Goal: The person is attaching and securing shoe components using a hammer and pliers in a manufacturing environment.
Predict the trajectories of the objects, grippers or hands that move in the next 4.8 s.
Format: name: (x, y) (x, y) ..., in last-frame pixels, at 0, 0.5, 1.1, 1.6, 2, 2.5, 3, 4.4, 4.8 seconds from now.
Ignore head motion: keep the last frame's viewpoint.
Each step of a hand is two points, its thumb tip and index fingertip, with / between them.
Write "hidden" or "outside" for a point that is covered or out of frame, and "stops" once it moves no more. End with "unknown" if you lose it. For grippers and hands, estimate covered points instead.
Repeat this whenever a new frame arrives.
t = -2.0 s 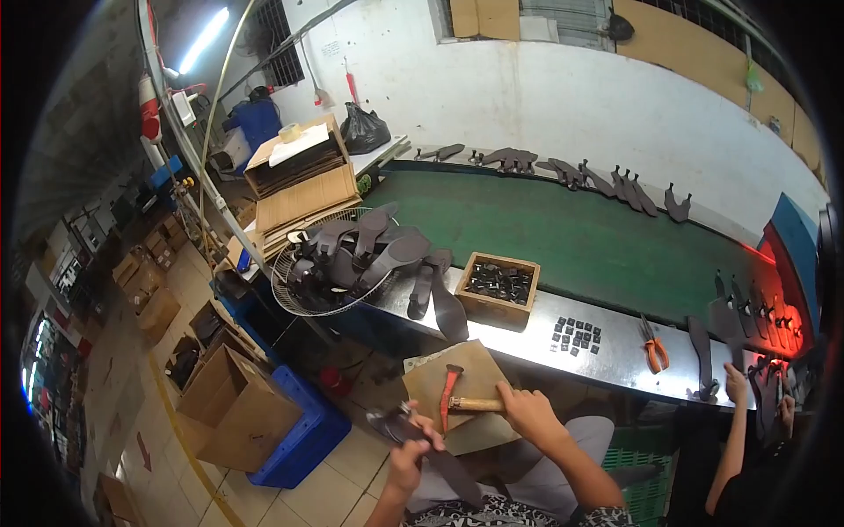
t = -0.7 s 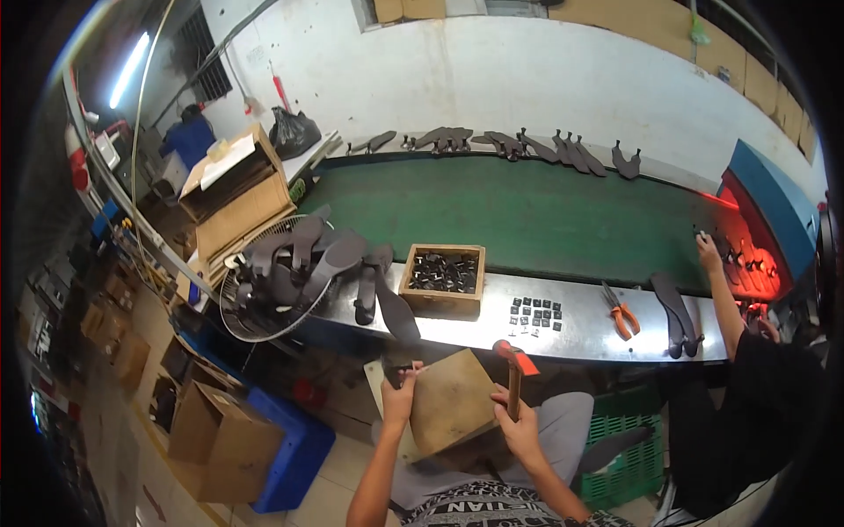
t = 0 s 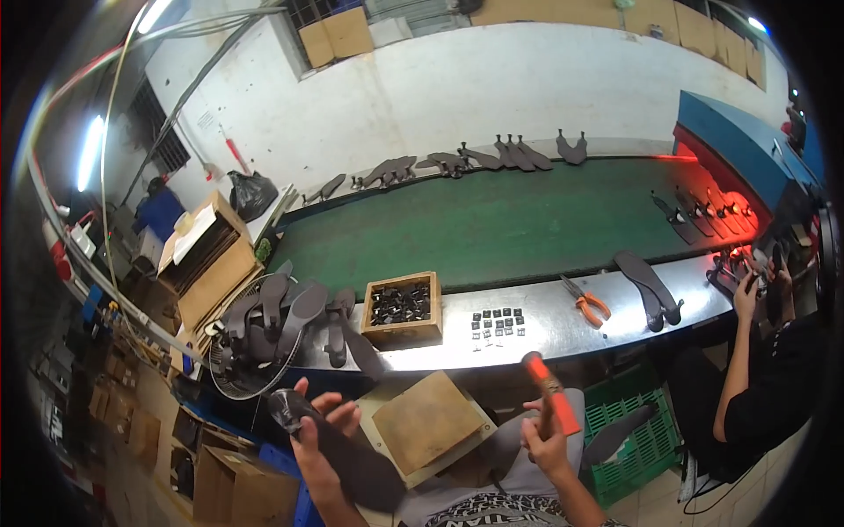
red-headed hammer with wooden handle: (549, 402) (586, 430) (568, 408) (525, 393) (496, 397) (462, 361) (421, 383) (424, 397) (425, 398)
dark heeled shoe sole: (346, 455) (436, 439) (435, 430) (435, 430) (435, 430) (440, 441) (455, 447) stops
small black heel tip: hidden hidden (472, 346) (474, 411) (450, 426) (432, 382) (419, 397) hidden hidden
left hand: (326, 414)/(294, 382) (421, 391)/(387, 366) (472, 356)/(468, 351) (463, 427)/(469, 418) (450, 436)/(441, 435) (434, 389)/(421, 370) (430, 405)/(419, 392) (422, 401)/(418, 389) (422, 404)/(415, 387)
right hand: (523, 422)/(524, 411) (558, 433)/(558, 433) (544, 419)/(542, 413) (486, 419)/(483, 409) (459, 430)/(456, 417) (444, 392)/(441, 384) (433, 398)/(420, 388) (446, 419)/(438, 395) (445, 419)/(441, 400)

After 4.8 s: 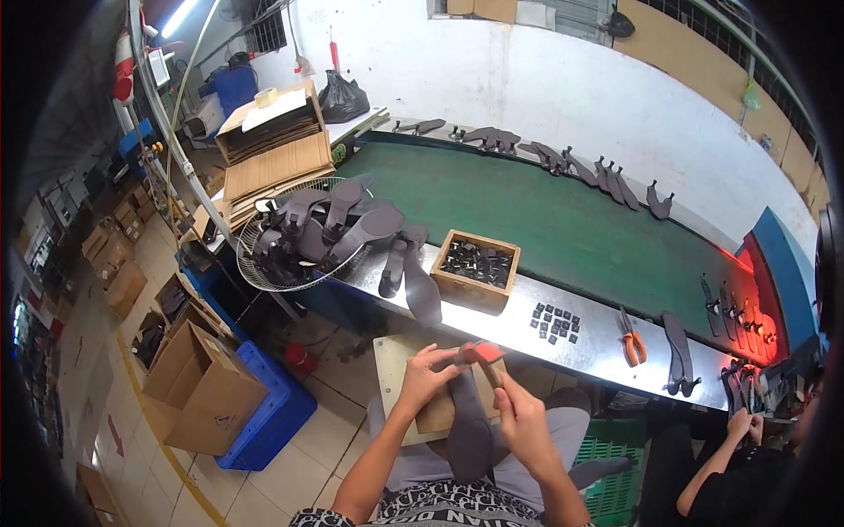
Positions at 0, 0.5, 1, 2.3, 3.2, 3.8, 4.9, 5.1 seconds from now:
red-headed hammer with wooden handle: (488, 364) (509, 373) (526, 361) (460, 398) (460, 398) (460, 398) (586, 424) (569, 415)
dark heeled shoe sole: (468, 422) (465, 421) (470, 431) outside (582, 473) (714, 317) (673, 348) (673, 348)
small black heel tip: hidden (455, 363) (452, 384) hidden hidden hidden hidden hidden
left hand: (463, 368)/(460, 350) (466, 384)/(432, 326) (458, 395)/(459, 382) (528, 514)/(535, 518) (593, 453)/(601, 415) (534, 392)/(539, 366) (465, 322)/(451, 303) (463, 252)/(467, 246)
right hand: (500, 392)/(500, 372) (504, 406)/(509, 378) (520, 388)/(522, 366) (541, 504)/(530, 487) (629, 460)/(641, 459) (723, 320)/(724, 311) (550, 435)/(555, 432) (544, 430)/(542, 437)

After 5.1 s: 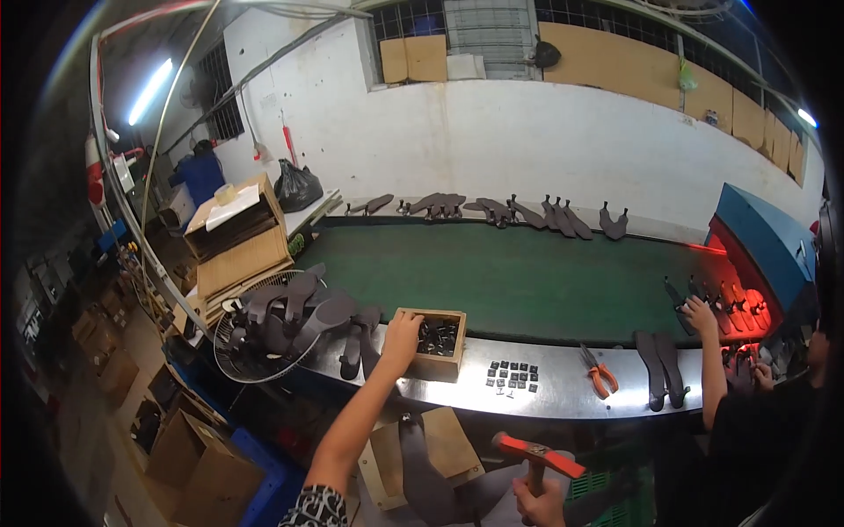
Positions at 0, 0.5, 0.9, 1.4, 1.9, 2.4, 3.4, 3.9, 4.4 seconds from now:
red-headed hammer with wooden handle: (537, 464) (556, 443) (519, 441) (423, 391) (411, 420) (448, 404) (455, 447) (470, 430) (437, 462)
dark heeled shoe sole: (422, 472) (422, 472) (422, 472) (435, 476) (446, 482) (442, 481) (444, 481) (439, 516) outside
small black heel tip: hidden (443, 344) (457, 460) (416, 417) (418, 423) (421, 429) (419, 460) (419, 479) (439, 520)
left hand: (416, 328)/(420, 322) (439, 346)/(441, 340) (450, 465)/(450, 452) (424, 429)/(416, 419) (425, 438)/(418, 426) (426, 436)/(421, 424) (429, 448)/(395, 405) (423, 486)/(427, 474) outside
right hand: (516, 481)/(517, 487) (522, 460)/(522, 452) (467, 468)/(465, 453) (422, 421)/(422, 411) (428, 434)/(420, 424) (449, 440)/(445, 418) (447, 476)/(446, 450) (475, 457)/(471, 433) (443, 524)/(430, 507)

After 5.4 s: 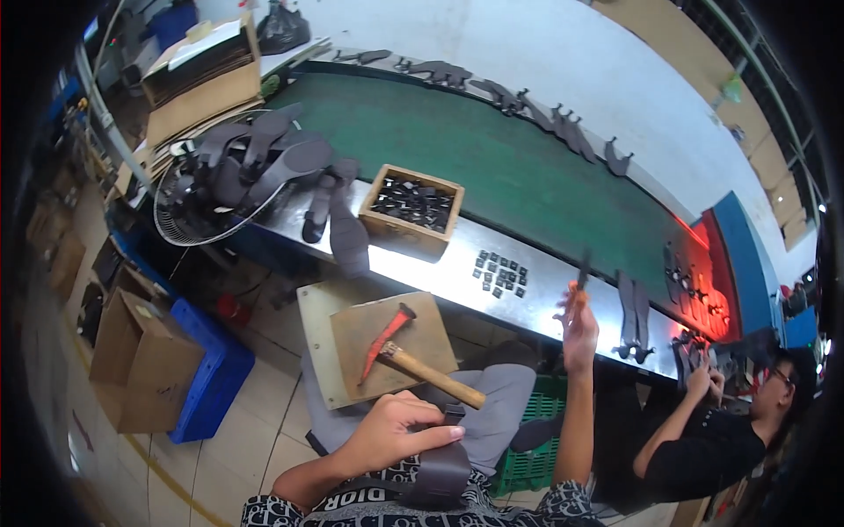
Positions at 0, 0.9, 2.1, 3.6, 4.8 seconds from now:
orange-handled pliers: (578, 290) (494, 425) (490, 439) (476, 439) (477, 446)
dark heeled shoe sole: (440, 472) (435, 490) (433, 504) (413, 517) (419, 525)
small black heel tip: hidden (439, 430) (436, 437) (421, 438) (420, 450)
left hand: (456, 434)/(437, 436) (445, 449)/(424, 449) (445, 454)/(444, 469) (431, 456)/(438, 473) (434, 468)/(443, 487)
right hand: (575, 301)/(561, 308) (521, 451)/(516, 440) (511, 465)/(519, 452) (507, 460)/(514, 446) (508, 468)/(516, 454)

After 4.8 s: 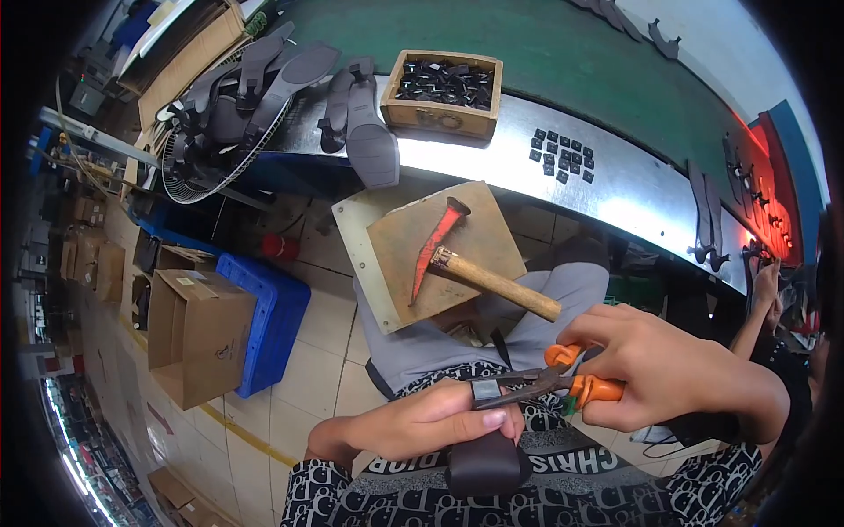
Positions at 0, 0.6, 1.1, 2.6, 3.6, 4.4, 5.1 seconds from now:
red-headed hammer with wooden handle: (464, 267) (464, 267) (464, 267) (464, 267) (464, 267) (464, 267) (620, 279)
orange-handled pliers: (554, 379) (552, 380) (554, 388) (661, 196) stops
dark heeled shoe sole: (485, 455) (486, 453) (486, 465) hidden (713, 211) stops
dark heeled shoe sole: hidden hidden hidden hidden hidden (590, 504) (482, 329)
small black heel tip: (485, 389) (477, 385) (480, 405) hidden hidden hidden hidden
left hand: (501, 416)/(513, 434) (494, 411)/(500, 431) (498, 431)/(505, 450) unknown
right hand: (591, 409)/(598, 387) (584, 408)/(593, 388) (588, 414)/(596, 396) (656, 203)/(662, 207) (681, 254)/(686, 257) (535, 309)/(546, 238) (582, 296)/(580, 311)

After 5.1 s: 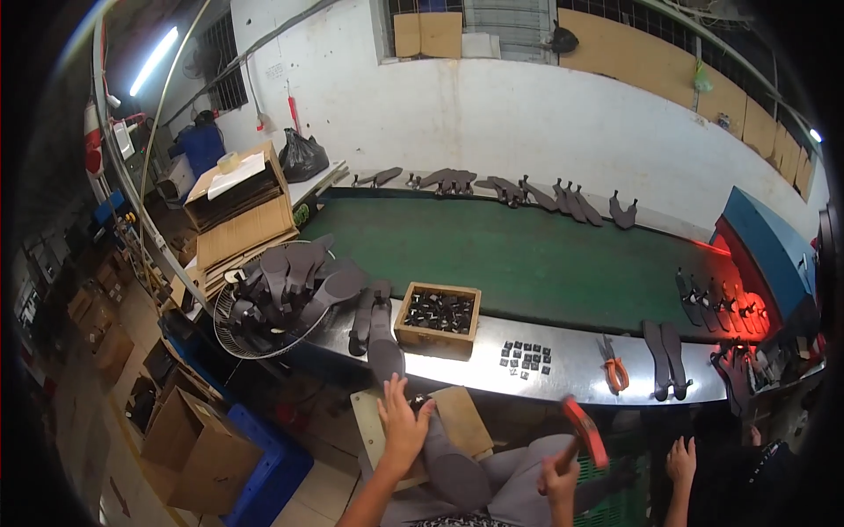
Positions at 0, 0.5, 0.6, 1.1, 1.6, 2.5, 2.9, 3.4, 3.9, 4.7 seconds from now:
red-headed hammer with wooden handle: (580, 437) (584, 459) (583, 460) (573, 432) (537, 417) (535, 451) (538, 456) (525, 463) (482, 402) (430, 399)
dark heeled shoe sole: (448, 458) (440, 416) (440, 416) (440, 416) (440, 416) (440, 416) (440, 416) (440, 416) (444, 446) (451, 461)
small black heel tip: hidden hidden hidden (442, 297) (486, 433) (477, 473) (468, 476) (464, 482) (449, 418) hidden
left hand: (429, 394)/(414, 383) (438, 295)/(436, 293) (441, 298)/(438, 295) (440, 303)/(437, 298) (481, 442)/(491, 410) (472, 476)/(468, 459) (464, 480)/(458, 471) (471, 487)/(455, 473) (433, 412)/(416, 391) (433, 412)/(427, 398)
right hand: (550, 457)/(550, 468) (558, 466)/(573, 443) (562, 463)/(579, 443) (550, 438)/(548, 443) (491, 440)/(490, 421) (475, 482)/(479, 466) (473, 485)/(475, 473) (470, 494)/(466, 479) (458, 427)/(458, 416) (444, 410)/(438, 399)

